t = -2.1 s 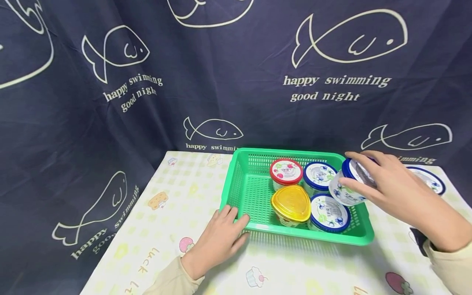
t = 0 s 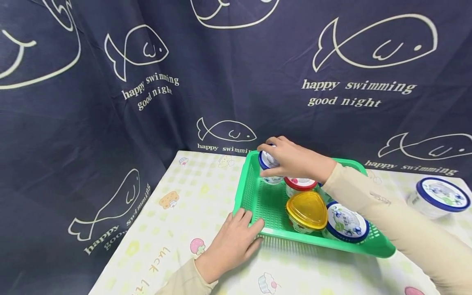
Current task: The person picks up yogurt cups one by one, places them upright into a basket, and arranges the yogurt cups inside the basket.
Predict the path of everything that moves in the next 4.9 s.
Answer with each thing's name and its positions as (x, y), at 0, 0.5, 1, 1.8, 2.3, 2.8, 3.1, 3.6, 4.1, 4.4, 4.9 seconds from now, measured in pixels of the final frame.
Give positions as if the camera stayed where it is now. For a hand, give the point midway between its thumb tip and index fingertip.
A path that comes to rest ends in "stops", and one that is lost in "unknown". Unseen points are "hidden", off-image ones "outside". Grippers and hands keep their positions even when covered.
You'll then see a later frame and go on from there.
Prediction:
blue-lidded yogurt cup: (271, 165) (263, 169) (266, 173) (267, 178) stops
right hand: (265, 164) (256, 169) (256, 174) (257, 177) (261, 173) (276, 170) (287, 168) (303, 163) (320, 163) (329, 164) (353, 164)

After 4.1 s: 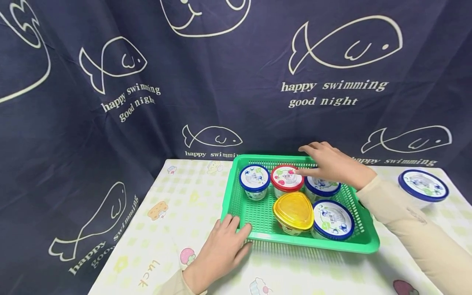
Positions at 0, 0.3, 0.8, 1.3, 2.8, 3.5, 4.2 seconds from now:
right hand: (303, 163) (313, 163) (335, 162) (355, 161) (413, 175) stops

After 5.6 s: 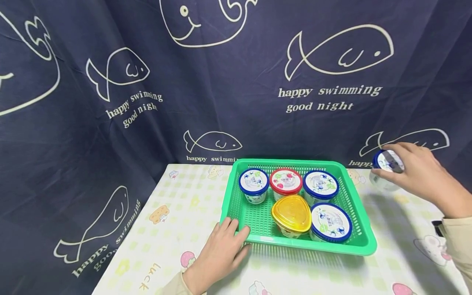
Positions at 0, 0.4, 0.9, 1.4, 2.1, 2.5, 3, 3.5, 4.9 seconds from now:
blue-lidded yogurt cup: (389, 170) (381, 167) (366, 164) (341, 162) (297, 164) (282, 169) (268, 178) (254, 192) (251, 209)
right hand: (385, 160) (378, 158) (362, 156) (336, 156) (292, 160) (275, 167) (262, 177) (246, 190) (242, 207)

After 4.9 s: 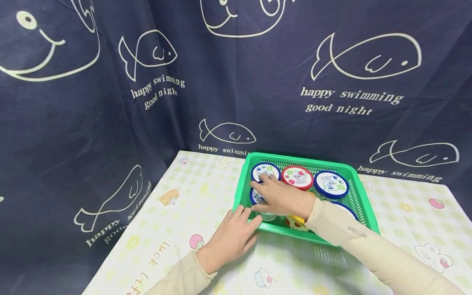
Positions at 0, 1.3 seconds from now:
right hand: (256, 197) (305, 203)

